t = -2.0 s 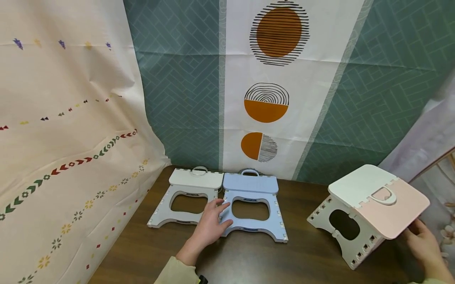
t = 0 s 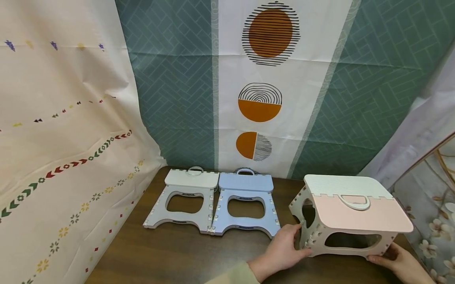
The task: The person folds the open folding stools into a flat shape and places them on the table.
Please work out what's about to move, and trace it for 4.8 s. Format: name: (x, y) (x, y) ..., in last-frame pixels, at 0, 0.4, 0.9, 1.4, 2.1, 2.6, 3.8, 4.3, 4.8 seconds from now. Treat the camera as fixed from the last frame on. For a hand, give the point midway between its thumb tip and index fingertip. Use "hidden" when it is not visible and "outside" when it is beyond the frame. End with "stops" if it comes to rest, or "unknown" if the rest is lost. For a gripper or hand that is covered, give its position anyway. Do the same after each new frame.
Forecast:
left hand: (305, 238) (306, 240) (307, 240) (309, 242) (308, 242) (307, 243) (308, 248) stops

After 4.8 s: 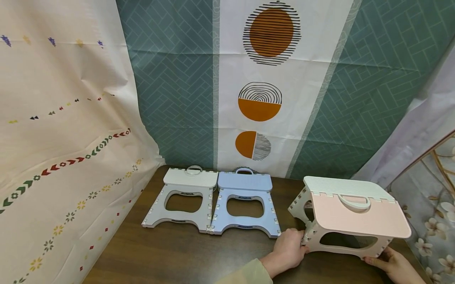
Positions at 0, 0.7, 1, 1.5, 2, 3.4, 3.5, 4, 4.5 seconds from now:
pink and white folding stool: (349, 216) (350, 217) (350, 217) (350, 218) (351, 219) (359, 230) stops
left hand: (307, 246) (307, 247) (307, 247) (308, 248) (308, 249) (308, 251) (308, 251) (306, 249) (303, 236)

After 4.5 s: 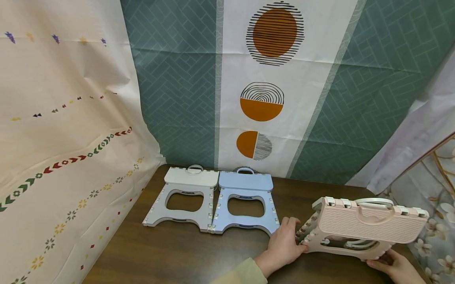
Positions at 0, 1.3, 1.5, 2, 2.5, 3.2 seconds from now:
pink and white folding stool: (360, 230) (358, 229) (355, 226) (345, 215) (332, 212) (323, 218)
left hand: (304, 236) (304, 240) (305, 240) (306, 236) (302, 237) (303, 247)

